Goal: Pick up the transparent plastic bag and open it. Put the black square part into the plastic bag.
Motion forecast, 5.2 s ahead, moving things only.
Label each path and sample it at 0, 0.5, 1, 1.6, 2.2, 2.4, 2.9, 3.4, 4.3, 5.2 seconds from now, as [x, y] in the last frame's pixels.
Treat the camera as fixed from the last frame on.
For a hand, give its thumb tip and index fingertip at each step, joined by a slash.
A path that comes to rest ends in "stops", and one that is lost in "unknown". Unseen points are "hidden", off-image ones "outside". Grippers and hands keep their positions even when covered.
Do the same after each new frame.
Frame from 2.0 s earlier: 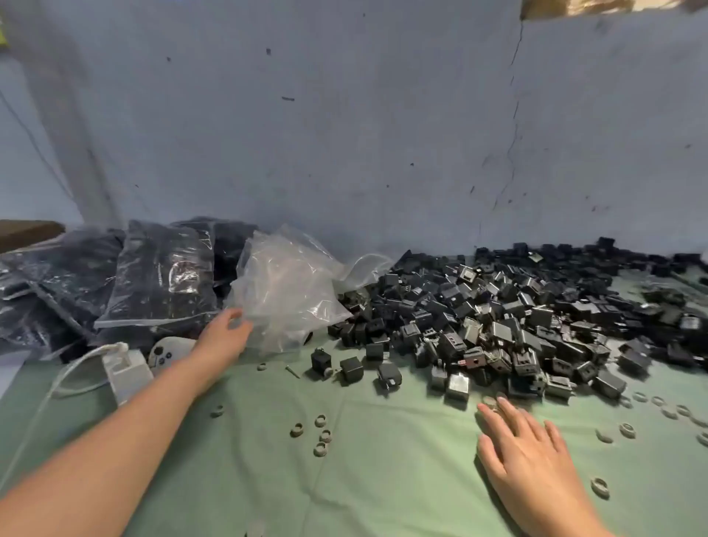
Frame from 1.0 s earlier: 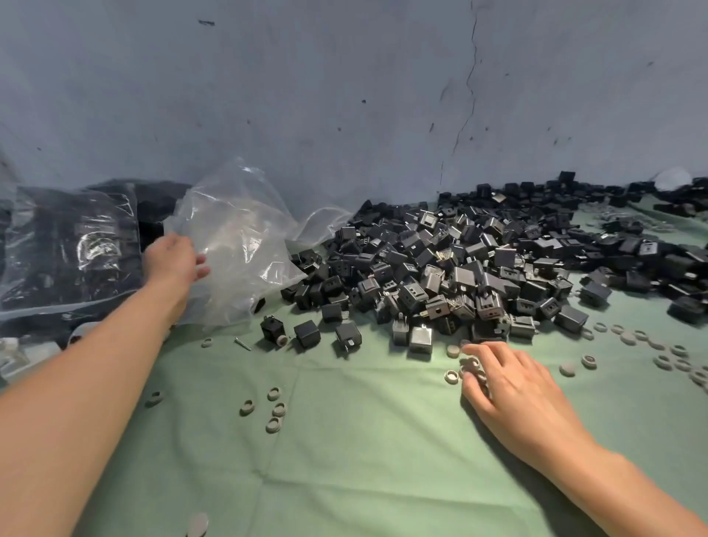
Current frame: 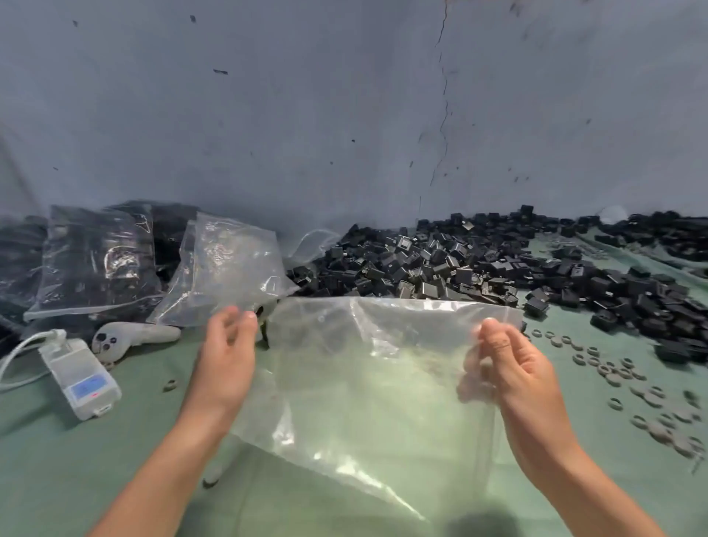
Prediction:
transparent plastic zip bag: [376, 393] [444, 407] [456, 419] [406, 382] [383, 416] [425, 425] [451, 473] [445, 438] [492, 397] [492, 397]
handful of black square parts: hidden hidden hidden hidden hidden hidden hidden hidden [397, 320] [324, 353]
left hand: [250, 314]/[250, 308] [310, 393]/[319, 402] [332, 397]/[334, 397] [321, 313]/[332, 297] [314, 307]/[324, 303] [356, 338]/[363, 325] [421, 464]/[458, 432] [408, 422]/[415, 387] [425, 332]/[404, 306] [333, 316]/[333, 333]
right hand: [488, 324]/[466, 340] [537, 330]/[515, 337] [551, 353]/[580, 319] [461, 251]/[427, 270] [486, 342]/[468, 347] [556, 393]/[546, 374] [468, 389]/[463, 349] [450, 399]/[450, 362] [456, 359]/[447, 341] [404, 423]/[379, 400]

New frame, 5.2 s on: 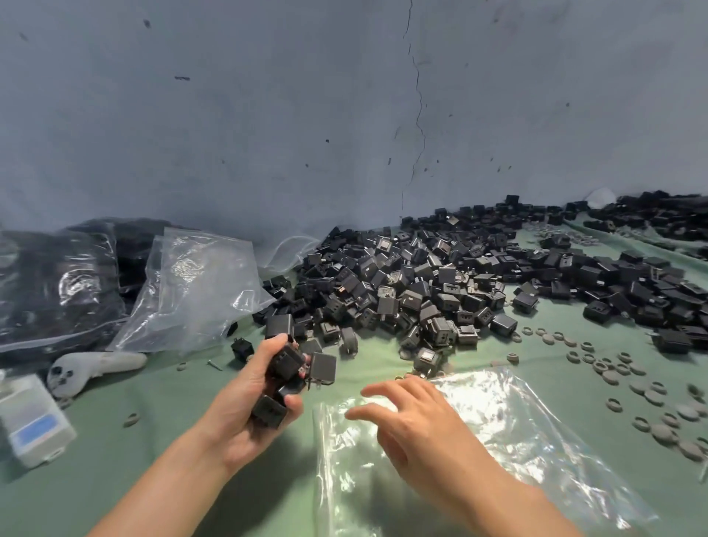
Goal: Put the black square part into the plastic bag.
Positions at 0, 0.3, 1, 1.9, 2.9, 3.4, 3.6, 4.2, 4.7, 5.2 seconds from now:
transparent plastic zip bag: [476, 454] [451, 473] [431, 488] [449, 481] [449, 486] [447, 494] [446, 494] [440, 515] [418, 481] [422, 466]
handful of black square parts: [288, 376] [264, 393] [256, 401] [263, 409] [302, 427] [308, 421] [301, 411] [321, 438] [337, 464] [372, 460]
left hand: [294, 334]/[299, 351] [270, 350]/[275, 371] [261, 359]/[269, 382] [250, 359]/[261, 372] [338, 450]/[317, 378] [335, 442]/[320, 411] [328, 426]/[310, 408] [308, 377]/[347, 404] [358, 461]/[382, 419] [376, 465]/[377, 408]
right hand: [382, 447]/[352, 424] outside/[282, 522] [361, 443]/[352, 449] [358, 458]/[354, 463] [358, 460]/[355, 463] [359, 457]/[357, 461] [359, 456]/[359, 460] [360, 437]/[353, 444] [354, 445]/[339, 451] [439, 386]/[419, 362]

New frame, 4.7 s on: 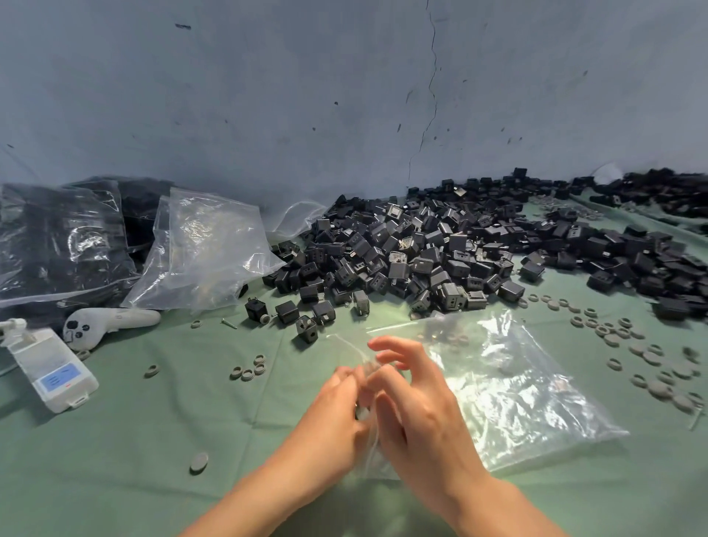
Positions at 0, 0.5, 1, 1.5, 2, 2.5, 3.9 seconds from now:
transparent plastic zip bag: [481, 393] [451, 402] [453, 398] [453, 405] [454, 401] [448, 401] [447, 433]
handful of black square parts: [362, 407] [395, 405] [402, 408] [403, 407] [402, 402] [402, 401] [399, 425]
left hand: [382, 405]/[404, 369] [400, 408]/[397, 360] [397, 378]/[397, 371] [388, 395]/[395, 392] [403, 393]/[403, 354] [399, 395]/[396, 356] [403, 387]/[408, 379]
right hand: [382, 389]/[368, 394] [456, 341]/[437, 320] [433, 368]/[415, 342] [418, 391]/[403, 358] [418, 392]/[401, 359] [421, 369]/[400, 344] [421, 374]/[408, 358]

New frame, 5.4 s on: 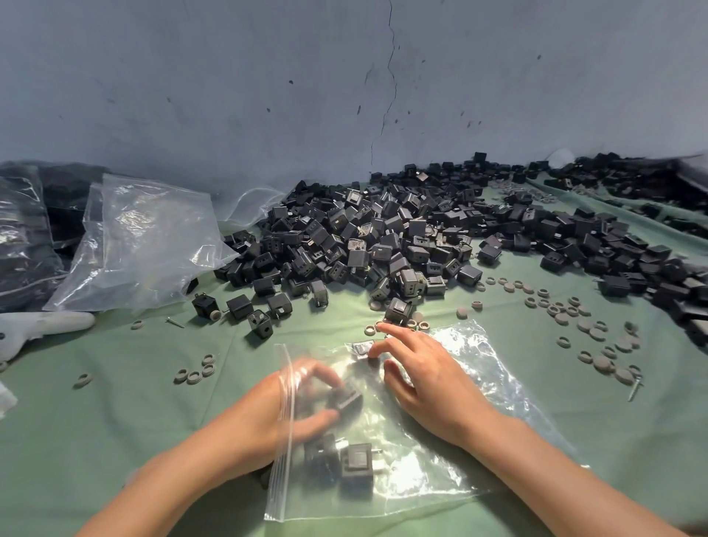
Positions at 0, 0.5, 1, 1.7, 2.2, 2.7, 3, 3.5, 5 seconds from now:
handful of black square parts: [351, 412] [360, 411] [360, 416] [360, 399] [364, 404] [369, 399] [366, 399] [367, 400] [372, 396]
left hand: [343, 414]/[344, 394] [370, 388]/[348, 377] [368, 381]/[353, 393] [346, 389]/[359, 381] [360, 424]/[355, 407] [379, 416]/[355, 404] [373, 415]/[352, 400] [371, 473]/[378, 433] [393, 459]/[370, 433]
right hand: [384, 370]/[371, 361] [381, 368]/[367, 361] [374, 375]/[379, 372] [374, 373]/[378, 370] [374, 373]/[377, 370] [381, 389]/[376, 376] [373, 396]/[368, 376] stops

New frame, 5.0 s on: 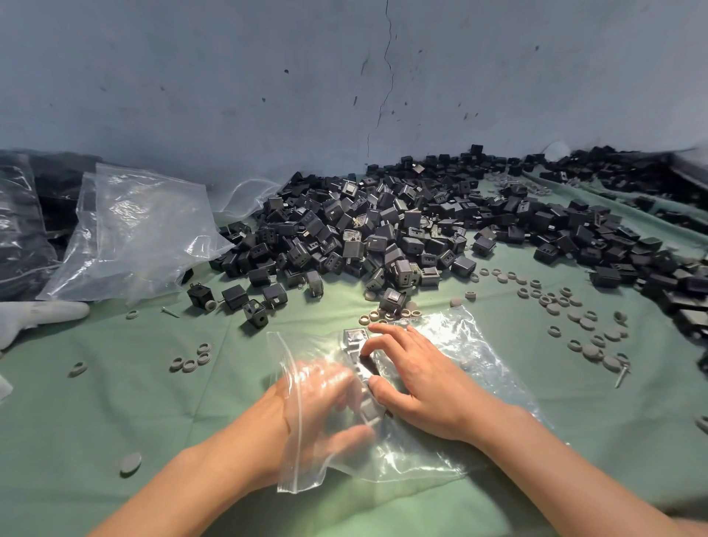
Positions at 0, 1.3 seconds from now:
left hand: [385, 441]/[363, 417] [335, 447]/[336, 422]

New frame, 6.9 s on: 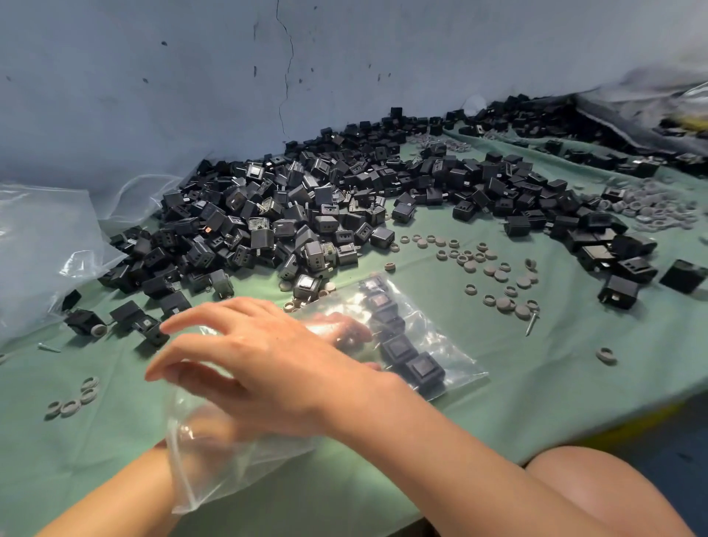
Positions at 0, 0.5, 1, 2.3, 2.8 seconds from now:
transparent plastic zip bag: [332, 382] [217, 455] [225, 453] [180, 471] [172, 468]
right hand: [178, 373]/[160, 361] [397, 277]/[384, 263] [353, 312]/[307, 286] [298, 314]/[298, 297] [244, 312]/[271, 276]

